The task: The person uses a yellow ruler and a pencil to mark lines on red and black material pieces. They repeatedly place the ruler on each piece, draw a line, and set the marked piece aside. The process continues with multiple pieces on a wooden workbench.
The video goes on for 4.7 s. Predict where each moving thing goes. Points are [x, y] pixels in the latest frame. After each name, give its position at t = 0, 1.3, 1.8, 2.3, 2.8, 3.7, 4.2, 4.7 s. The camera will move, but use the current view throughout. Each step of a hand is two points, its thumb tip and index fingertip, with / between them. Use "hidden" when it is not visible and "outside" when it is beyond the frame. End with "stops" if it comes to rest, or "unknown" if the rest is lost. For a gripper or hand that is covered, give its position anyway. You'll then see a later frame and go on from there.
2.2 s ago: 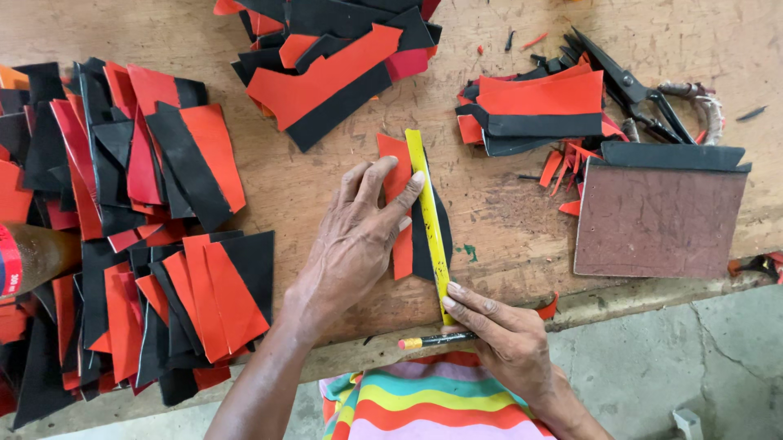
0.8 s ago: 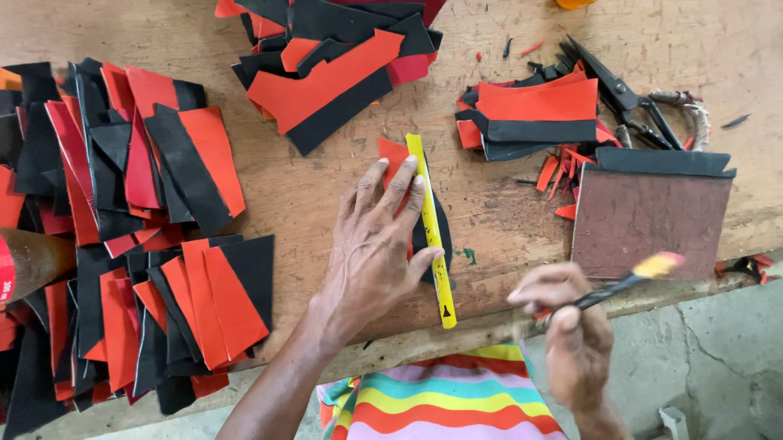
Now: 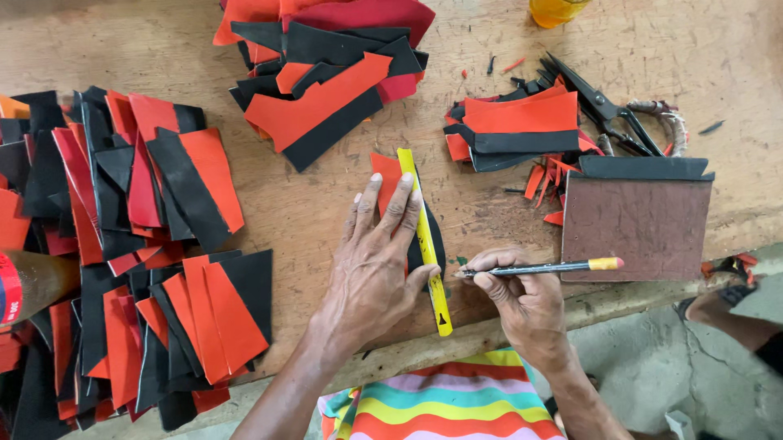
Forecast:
yellow ruler: [425, 242] [424, 242] [423, 242] [421, 239] [423, 237] [416, 233] [511, 169] [516, 169]
black pencil with eraser: [538, 269] [499, 183] [491, 154] [491, 146] [495, 140] [455, 295] [548, 248] [562, 243]
red and black material piece: [409, 227] [409, 227] [409, 227] [409, 227] [409, 227] [409, 227] [415, 225] [396, 214]
left hand: [434, 274]/[413, 193] [429, 274]/[412, 193] [428, 273]/[410, 195] [428, 274]/[411, 194] [430, 273]/[413, 192] [366, 204]/[357, 163] [406, 215]/[372, 141] [377, 180]/[344, 132]
right hand: [478, 279]/[478, 268] [437, 195]/[444, 187] [433, 160]/[437, 154] [435, 164]/[440, 161] [438, 158]/[440, 159] [451, 314]/[472, 320] [506, 264]/[510, 264] [514, 264]/[516, 267]

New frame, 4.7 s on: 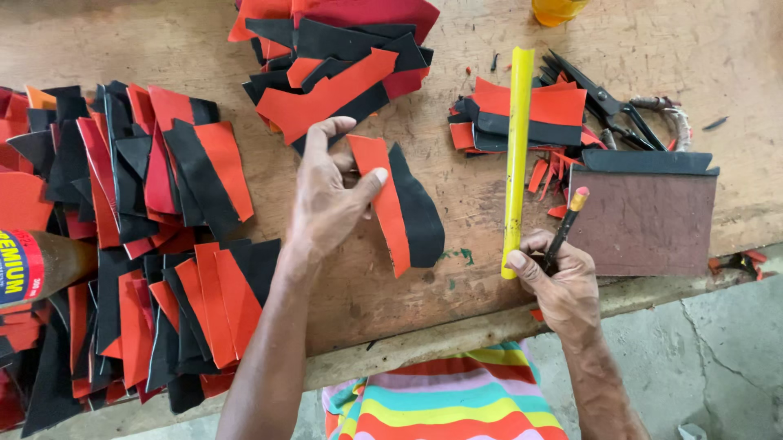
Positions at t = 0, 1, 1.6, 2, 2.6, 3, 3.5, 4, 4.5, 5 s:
yellow ruler: [516, 163] [515, 159] [497, 163] [505, 178] [436, 258] [438, 261] [440, 255] [441, 254] [438, 255] [434, 256]
black pencil with eraser: [562, 235] [566, 227] [573, 231] [570, 232] [501, 316] [492, 316] [625, 258] [569, 233] [521, 216] [504, 205]
red and black material piece: [399, 205] [393, 192] [389, 216] [376, 225] stops
left hand: [380, 171]/[350, 126] [328, 131]/[323, 120] [327, 216]/[309, 207] [312, 241]/[292, 231] [342, 237]/[316, 212] [441, 252]/[422, 191] [442, 254]/[421, 189] [443, 256]/[424, 190] [440, 256]/[420, 189] [437, 255]/[416, 190]
right hand: [514, 256]/[517, 259] [517, 253]/[519, 253] [527, 253]/[522, 251] [531, 260]/[519, 253] [475, 335]/[467, 332] [469, 331]/[464, 340] [584, 271]/[540, 266] [499, 236]/[500, 226] [462, 225]/[465, 216] [445, 212]/[451, 204]

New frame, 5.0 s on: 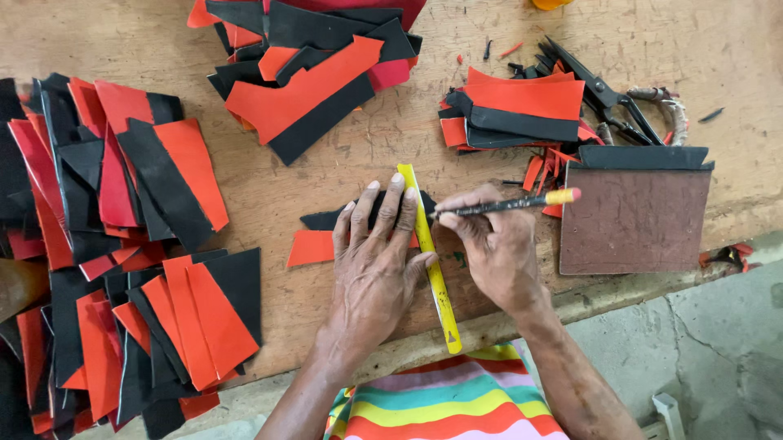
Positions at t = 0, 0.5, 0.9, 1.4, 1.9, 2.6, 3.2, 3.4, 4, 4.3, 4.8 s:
yellow ruler: [429, 258] [431, 258] [431, 259] [432, 258] [433, 257] [503, 182] [500, 183] [498, 184] [514, 176] [507, 178] [513, 176]
black pencil with eraser: [504, 205] [505, 181] [521, 230] [519, 227] [450, 294] [532, 213] [542, 209] [540, 209] [548, 207] [541, 211] [548, 211]
red and black material piece: [367, 229] [367, 229] [367, 229] [367, 229] [367, 226] [375, 215] [351, 217] [353, 219] [373, 238] stops
left hand: [432, 256]/[410, 188] [432, 259]/[411, 189] [432, 257]/[411, 188] [433, 258]/[413, 190] [407, 248]/[381, 178] [356, 200]/[344, 175] [315, 248]/[261, 230] [311, 246]/[256, 184] [287, 239]/[266, 205] [282, 238]/[267, 208] [273, 237]/[266, 207]
right hand: [441, 212]/[448, 203] [440, 194]/[447, 190] [457, 235]/[461, 230] [456, 240]/[461, 232] [445, 318]/[464, 287] [517, 244]/[514, 240] [523, 245]/[516, 236] stops

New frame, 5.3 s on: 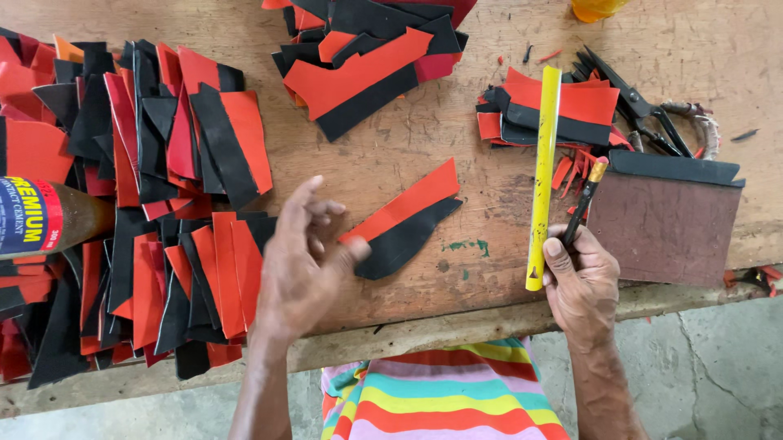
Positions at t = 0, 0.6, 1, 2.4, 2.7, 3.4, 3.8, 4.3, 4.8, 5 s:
yellow ruler: [543, 178] [540, 180] [541, 179] [462, 237] [460, 235] [460, 232] [466, 230] [457, 237] stops
black pencil with eraser: [581, 208] [577, 211] [577, 210] [535, 239] [476, 289] [471, 295] [484, 299] [466, 315] [456, 311] [456, 311]
red and black material piece: [401, 221] [408, 211] [407, 211] [414, 210] [420, 218] stops
left hand: [366, 248]/[315, 178] [344, 256]/[326, 174] [293, 237]/[278, 180] [456, 241]/[443, 163] [406, 204]/[406, 157] [432, 174]/[450, 130] [430, 191]/[442, 157] [431, 194]/[445, 159] [429, 193]/[457, 159] [428, 181]/[457, 158]
right hand: [553, 243]/[547, 233] [549, 245]/[545, 236] [548, 247]/[544, 236] [520, 254]/[523, 259] [466, 332]/[484, 267] [467, 339]/[475, 261] [495, 333]/[486, 266] [473, 342]/[477, 280] [453, 336]/[467, 279] [452, 338]/[465, 281]

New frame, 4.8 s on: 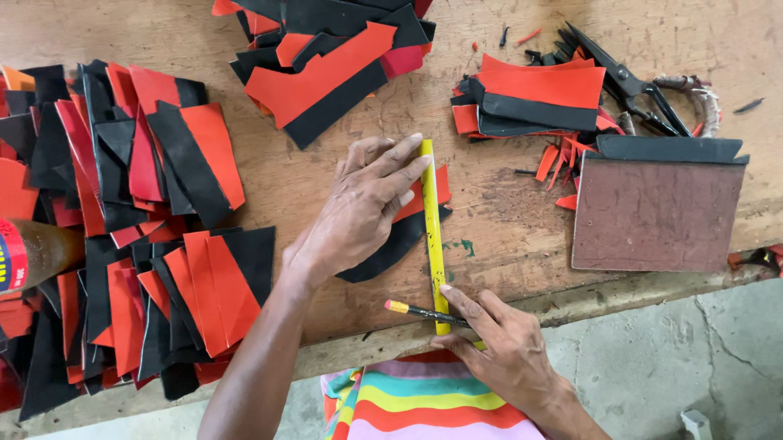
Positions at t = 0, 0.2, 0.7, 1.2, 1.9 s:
red and black material piece: [395, 226] [395, 226] [395, 226] [395, 250] [387, 250]
left hand: [403, 198]/[429, 160] [400, 185]/[429, 159] [407, 183]/[430, 159] [405, 253]/[405, 185] [407, 190]/[412, 128]

